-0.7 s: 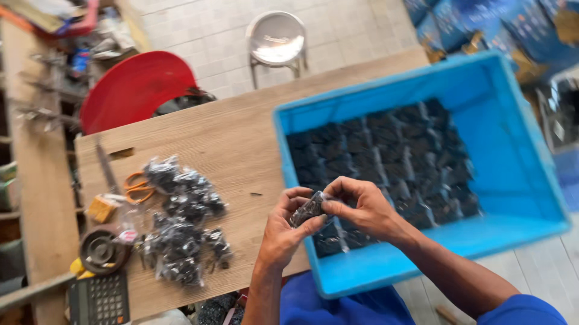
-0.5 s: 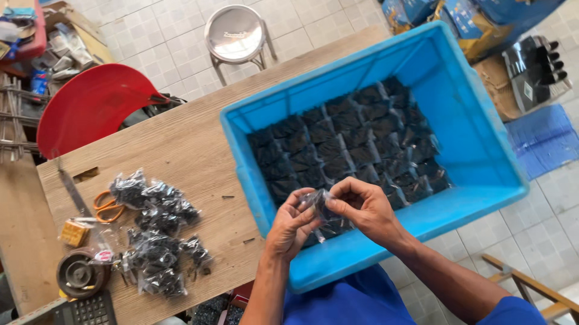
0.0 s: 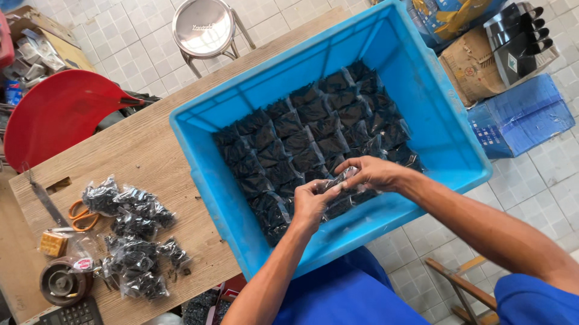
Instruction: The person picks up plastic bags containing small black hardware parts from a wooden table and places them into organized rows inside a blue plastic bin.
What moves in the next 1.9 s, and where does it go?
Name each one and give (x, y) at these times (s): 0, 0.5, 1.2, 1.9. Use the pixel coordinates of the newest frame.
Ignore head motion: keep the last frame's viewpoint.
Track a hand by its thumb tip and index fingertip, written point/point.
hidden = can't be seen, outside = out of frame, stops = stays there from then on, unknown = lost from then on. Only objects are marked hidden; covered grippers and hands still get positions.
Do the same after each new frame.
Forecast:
small plastic bag of black parts: (340, 180) (343, 164) (331, 167) hidden
left hand: (343, 187)/(335, 182) (338, 170)/(329, 165) (330, 183)/(329, 173) (128, 273)/(132, 269)
right hand: (341, 188)/(336, 172) (353, 165)/(353, 151) (338, 170)/(336, 157) (103, 203)/(102, 187)

